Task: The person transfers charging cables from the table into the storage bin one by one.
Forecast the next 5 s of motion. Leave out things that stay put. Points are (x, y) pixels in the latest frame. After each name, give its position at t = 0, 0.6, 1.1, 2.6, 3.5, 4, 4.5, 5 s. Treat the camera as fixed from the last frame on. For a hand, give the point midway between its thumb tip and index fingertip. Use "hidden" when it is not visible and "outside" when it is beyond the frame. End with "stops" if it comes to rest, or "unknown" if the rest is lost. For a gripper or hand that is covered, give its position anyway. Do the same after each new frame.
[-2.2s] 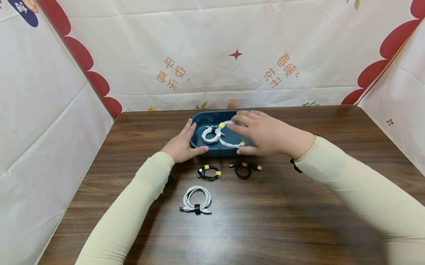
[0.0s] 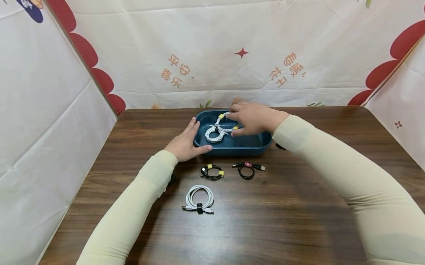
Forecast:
white cable with yellow ties: (228, 122) (230, 127) (230, 129) (235, 132) stops
right hand: (235, 126) (237, 131) (238, 132) (244, 135) (241, 129) (238, 126) (228, 146) (222, 169)

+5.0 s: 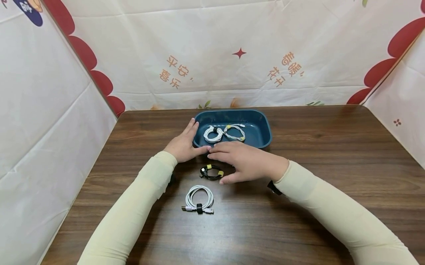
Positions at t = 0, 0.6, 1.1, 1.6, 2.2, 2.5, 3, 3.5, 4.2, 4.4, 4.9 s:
large white coiled cable with black strap: (199, 199) (199, 199) (199, 199) (199, 199) (198, 200) (198, 202) (199, 203) (201, 203) (208, 201) (211, 198) (218, 189)
right hand: (220, 169) (216, 188) (209, 197) unknown

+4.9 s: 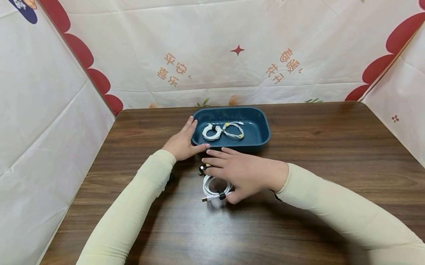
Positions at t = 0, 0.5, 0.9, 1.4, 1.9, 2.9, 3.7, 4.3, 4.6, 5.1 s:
large white coiled cable with black strap: (217, 187) (223, 178) (229, 168) (234, 157) (238, 142) (239, 123) (243, 116) (245, 118) (245, 119) (244, 122)
right hand: (222, 183) (229, 175) (234, 166) (238, 156) (244, 142) (246, 121) (250, 115) (252, 117) stops

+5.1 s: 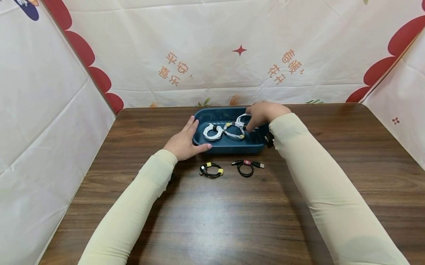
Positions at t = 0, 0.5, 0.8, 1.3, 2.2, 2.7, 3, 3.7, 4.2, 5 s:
right hand: (253, 121) (253, 122) (253, 122) (252, 118) (252, 131) (256, 159) (254, 167) (252, 171) (253, 173) (251, 176)

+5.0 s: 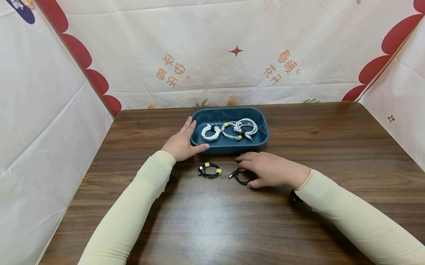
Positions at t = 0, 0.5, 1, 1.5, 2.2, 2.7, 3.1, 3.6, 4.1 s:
black cable with red tie: (242, 175) (243, 176) (241, 177) (241, 175) (240, 162) (237, 151) (234, 143) (231, 137) (223, 133)
right hand: (249, 176) (249, 178) (248, 180) (246, 174) (247, 165) (244, 155) (240, 146) (237, 140) (230, 136)

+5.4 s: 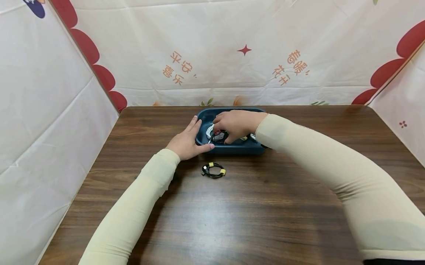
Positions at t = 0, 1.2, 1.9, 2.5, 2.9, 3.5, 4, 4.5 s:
right hand: (226, 139) (224, 137) (239, 138) (236, 166) (228, 173) (222, 171) (223, 176) (225, 176)

